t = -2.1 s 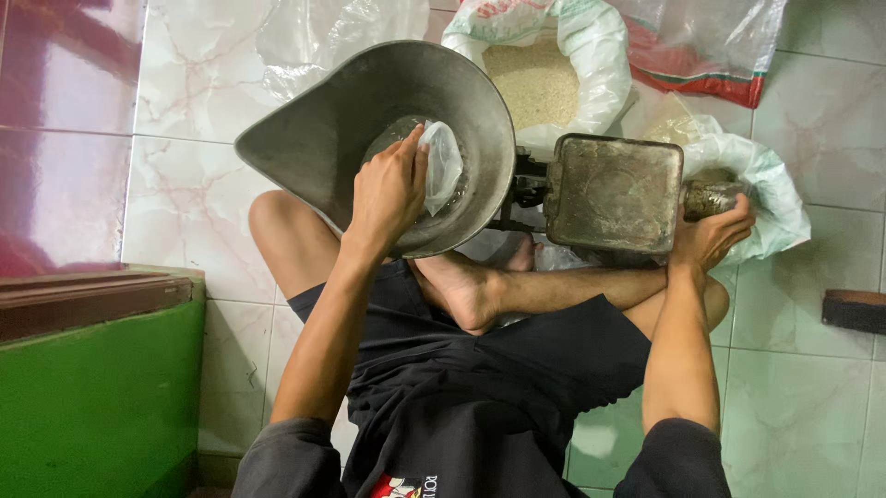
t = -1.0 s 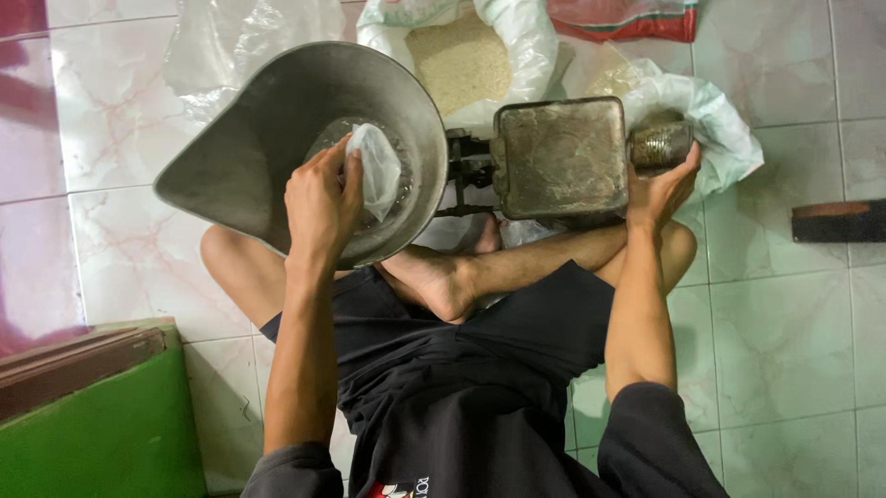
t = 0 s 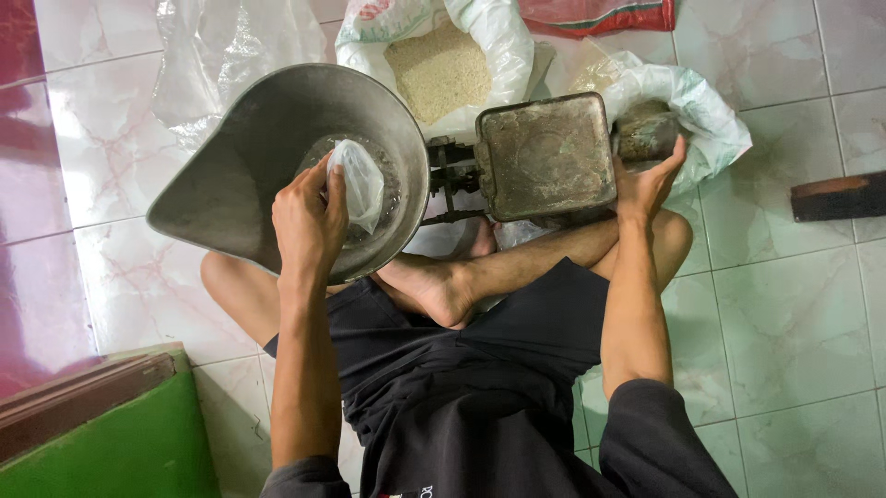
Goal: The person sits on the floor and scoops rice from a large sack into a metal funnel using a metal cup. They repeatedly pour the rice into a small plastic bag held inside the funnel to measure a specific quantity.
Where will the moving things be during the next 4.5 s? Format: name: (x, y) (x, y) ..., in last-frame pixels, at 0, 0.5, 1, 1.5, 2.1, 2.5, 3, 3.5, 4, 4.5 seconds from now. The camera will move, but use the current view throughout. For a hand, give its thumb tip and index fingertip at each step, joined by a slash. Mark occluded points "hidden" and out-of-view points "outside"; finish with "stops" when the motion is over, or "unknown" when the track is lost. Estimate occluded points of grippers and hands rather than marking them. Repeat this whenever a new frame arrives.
rusty metal cup: (647, 137) (672, 132) (634, 85) (343, 148) (554, 86) (657, 141) (685, 129) (457, 75) (334, 148) (693, 118)
small clear plastic bag: (360, 183) (357, 184) (355, 180) (362, 205) (366, 189) (364, 190) (361, 184) (363, 184) stops
left hand: (336, 168)/(337, 155) (333, 167)/(335, 154) (330, 163)/(330, 148) (335, 181)/(340, 174) (348, 188)/(339, 192) (332, 199)/(332, 174) (334, 175)/(330, 194) (338, 175)/(336, 190) (342, 190)/(335, 189) (343, 183)/(338, 194)
right hand: (618, 152)/(687, 130) (654, 132)/(707, 140) (626, 115)/(677, 87) (356, 204)/(376, 114) (520, 154)/(623, 108) (628, 156)/(697, 134) (674, 133)/(718, 139) (447, 135)/(511, 51) (355, 199)/(346, 129) (661, 130)/(742, 119)

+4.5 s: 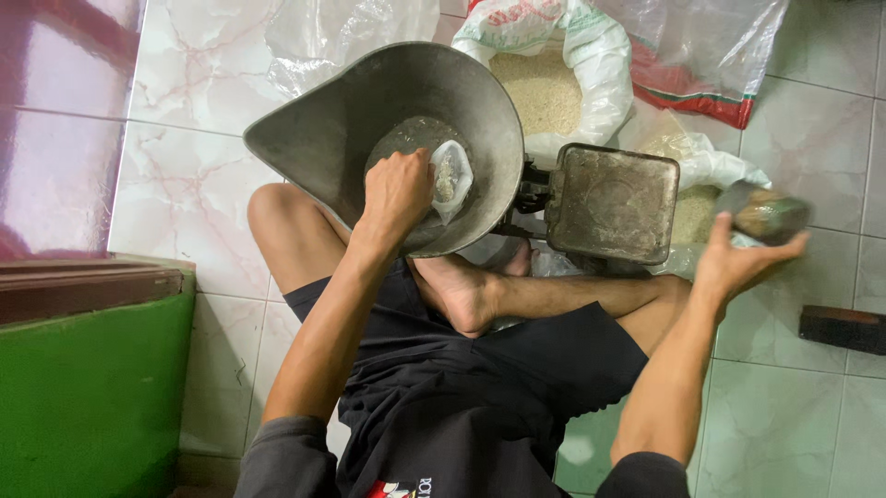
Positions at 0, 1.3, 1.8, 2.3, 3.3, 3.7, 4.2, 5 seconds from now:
rusty metal cup: (761, 214) (612, 82) (476, 120) (762, 212) (733, 137) (525, 110) (493, 124) (768, 217)
left hand: (426, 167)/(416, 175) (429, 162)/(416, 176) (428, 165)/(417, 176) (431, 164)/(419, 175) (423, 168)/(415, 178) (425, 163)/(414, 174) (425, 166)/(416, 175) (462, 198)/(459, 175)
right hand: (727, 216)/(808, 230) (576, 144)/(683, 76) (460, 175)/(513, 109) (729, 210)/(807, 231) (727, 166)/(768, 163) (504, 173)/(584, 94) (476, 182)/(547, 109) (731, 230)/(810, 234)

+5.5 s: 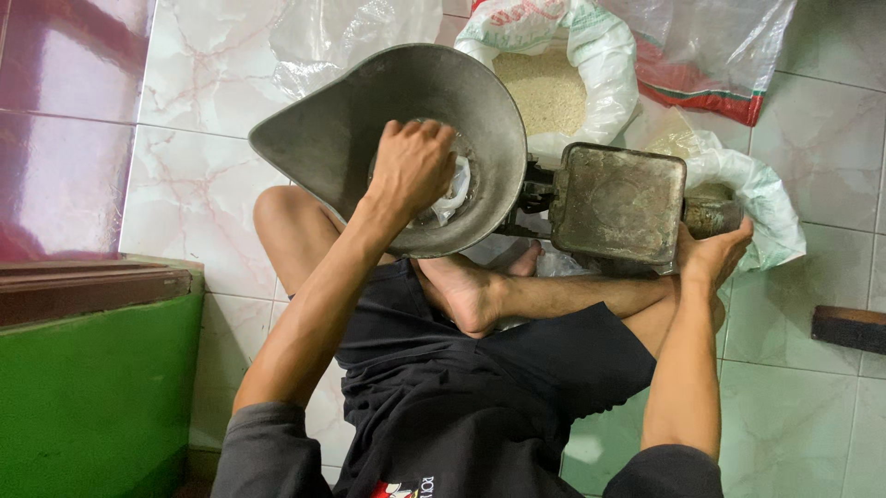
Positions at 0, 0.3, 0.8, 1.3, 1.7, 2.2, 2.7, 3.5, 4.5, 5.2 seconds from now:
rusty metal cup: (712, 217) (764, 215) (688, 96) (492, 110) (547, 118) (709, 213) (759, 215) (493, 110) (717, 219) (747, 221)
left hand: (453, 150)/(442, 145) (411, 174)/(412, 180) (411, 155)/(416, 169) (424, 154)/(416, 165) stops
right hand: (679, 222)/(749, 217) (748, 212)/(803, 228) (665, 140)/(747, 103) (476, 166)/(539, 92) (523, 173)/(606, 109) (679, 216)/(741, 217) (766, 218)/(763, 233) (475, 165)/(540, 95) (685, 224)/(756, 222) (735, 217)/(776, 242)

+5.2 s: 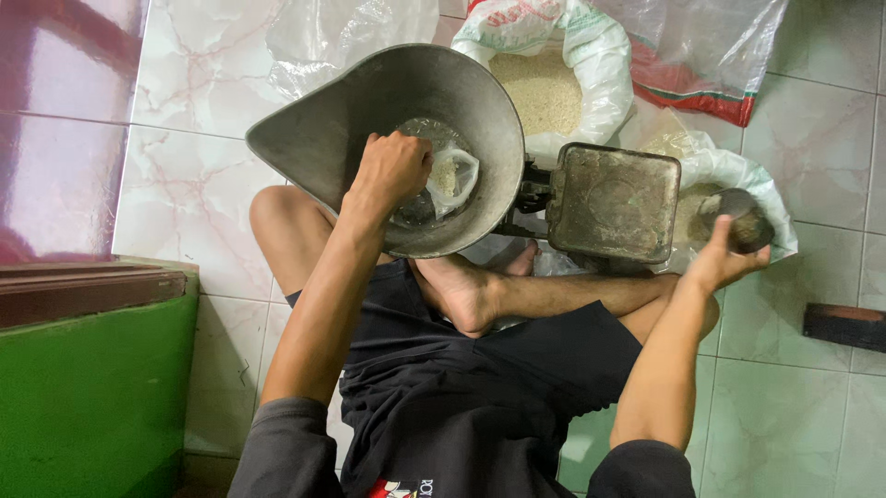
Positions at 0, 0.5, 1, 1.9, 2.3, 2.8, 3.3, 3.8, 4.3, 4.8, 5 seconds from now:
rusty metal cup: (741, 221) (743, 119) (490, 119) (771, 194) (713, 218) (739, 225) (747, 109) (509, 102) (567, 101) (737, 225) (701, 218)
left hand: (420, 157)/(416, 168) (426, 155)/(416, 165) (423, 154)/(416, 166) (435, 165)/(441, 170) (445, 203)/(440, 149) (416, 170)/(433, 165) (416, 164)/(413, 168) (419, 159)/(413, 168) stops
right hand: (728, 217)/(769, 241) (749, 157)/(751, 156) (476, 173)/(545, 98) (719, 212)/(818, 228) (681, 223)/(751, 226) (726, 221)/(771, 248) (742, 147)/(767, 138) (492, 160)/(567, 80) (540, 168)/(632, 112) (710, 221)/(776, 242) (671, 228)/(741, 226)

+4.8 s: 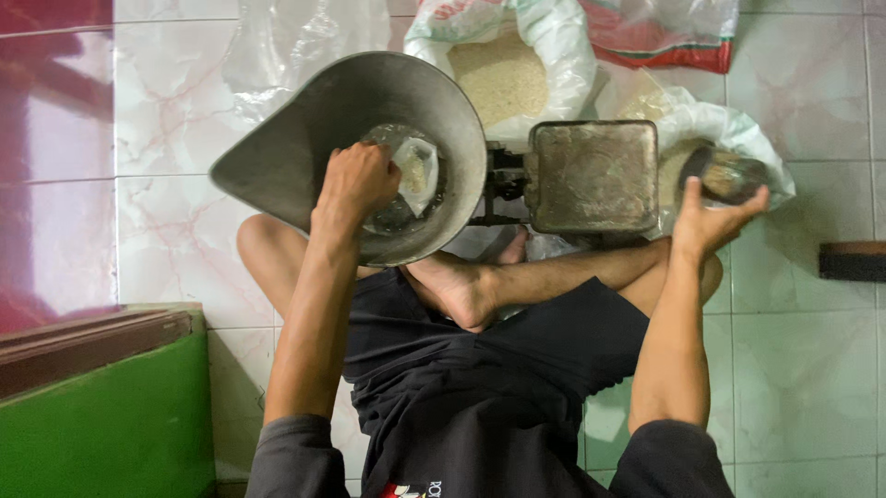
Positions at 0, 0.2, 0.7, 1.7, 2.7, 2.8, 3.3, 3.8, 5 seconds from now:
rusty metal cup: (725, 176) (688, 174) (728, 157) (428, 103) (697, 172) (721, 173) (577, 82) (414, 120) (681, 178)
right hand: (697, 176)/(768, 187) (659, 190)/(730, 176) (723, 164)/(760, 177) (427, 162)/(465, 88) (677, 179)/(735, 182) (707, 170)/(757, 187) (563, 133)/(637, 74) (410, 170)/(441, 103) (654, 188)/(711, 181)

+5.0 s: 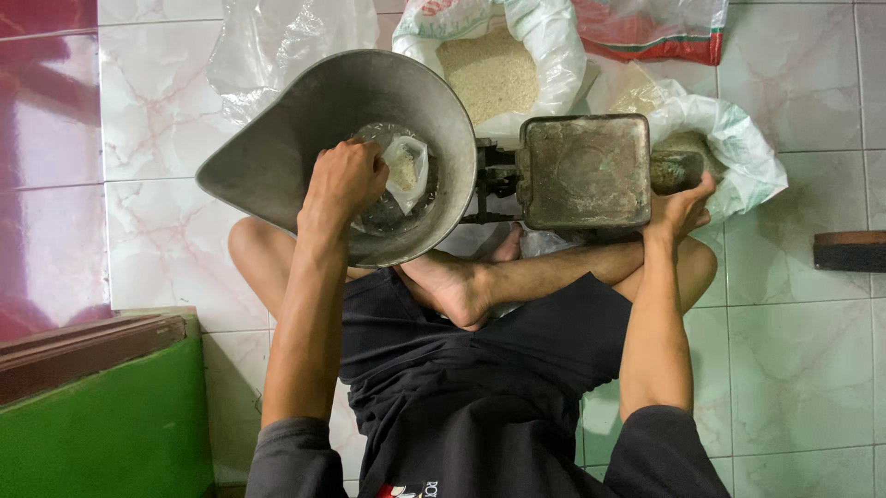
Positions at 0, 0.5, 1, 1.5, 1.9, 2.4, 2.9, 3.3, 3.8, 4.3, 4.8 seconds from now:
rusty metal cup: (677, 170) (683, 91) (418, 104) (582, 57) (681, 162) (725, 162) (616, 29) (463, 63) (404, 93) (729, 126) (679, 165)
left hand: (376, 164)/(370, 171) (374, 162)/(369, 167) (378, 160)/(371, 165) (375, 162)/(369, 166) (379, 165)/(372, 171) (373, 164)/(367, 170) (379, 159)/(370, 168) (380, 161)/(372, 172) (378, 165)/(367, 176) (393, 153)/(384, 154) (407, 176)/(408, 171)
right hand: (650, 180)/(708, 172) (673, 123)/(727, 106) (420, 165)/(458, 75) (541, 119)/(645, 65) (655, 168)/(719, 164) (709, 158)/(758, 186) (590, 90)/(691, 28) (456, 133)/(525, 43) (404, 152)/(443, 78) (690, 137)/(774, 150) (652, 180)/(713, 161)

